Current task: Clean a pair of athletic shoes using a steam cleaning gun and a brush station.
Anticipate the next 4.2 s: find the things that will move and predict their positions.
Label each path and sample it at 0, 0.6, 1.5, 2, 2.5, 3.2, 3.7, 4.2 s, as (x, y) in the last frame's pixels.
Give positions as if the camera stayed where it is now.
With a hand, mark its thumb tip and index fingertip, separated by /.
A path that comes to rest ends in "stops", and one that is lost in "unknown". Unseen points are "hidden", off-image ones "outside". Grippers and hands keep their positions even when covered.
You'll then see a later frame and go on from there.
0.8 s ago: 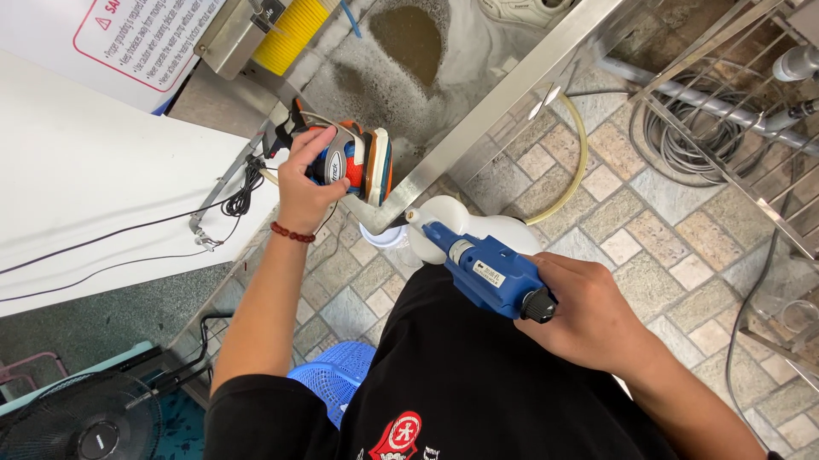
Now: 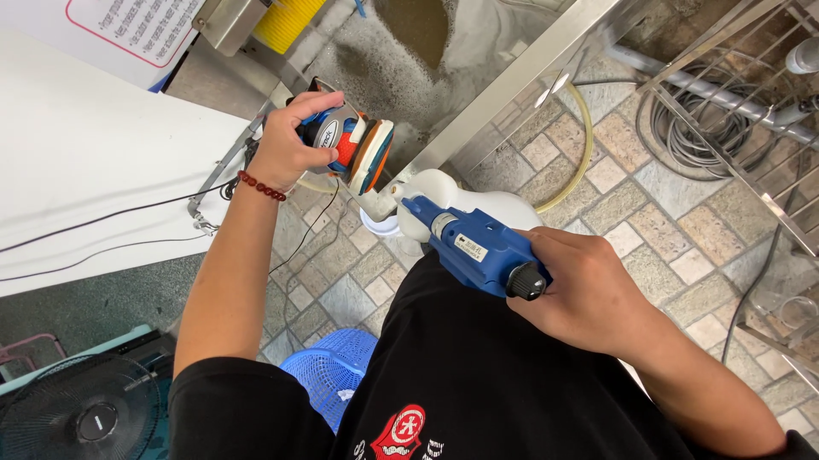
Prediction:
blue spray gun with white bottle: (476, 245) (480, 242) (484, 245) (480, 246) (538, 228) (155, 104) outside outside
black, orange and blue sneaker: (346, 142) (355, 149) (361, 160) (366, 163) (355, 172) (369, 197) (396, 188) (396, 188)
left hand: (340, 158)/(343, 102) (348, 160)/(358, 108) (355, 168)/(370, 116) (359, 170)/(373, 118) (407, 209)/(417, 178) (433, 211)/(431, 186) (371, 223)/(387, 231) (194, 166)/(208, 163)
right hand: (517, 295)/(519, 259) (521, 296)/(529, 263) (515, 299)/(528, 267) (511, 302)/(523, 269) (547, 282)/(561, 255) (208, 216)/(196, 146) outside outside

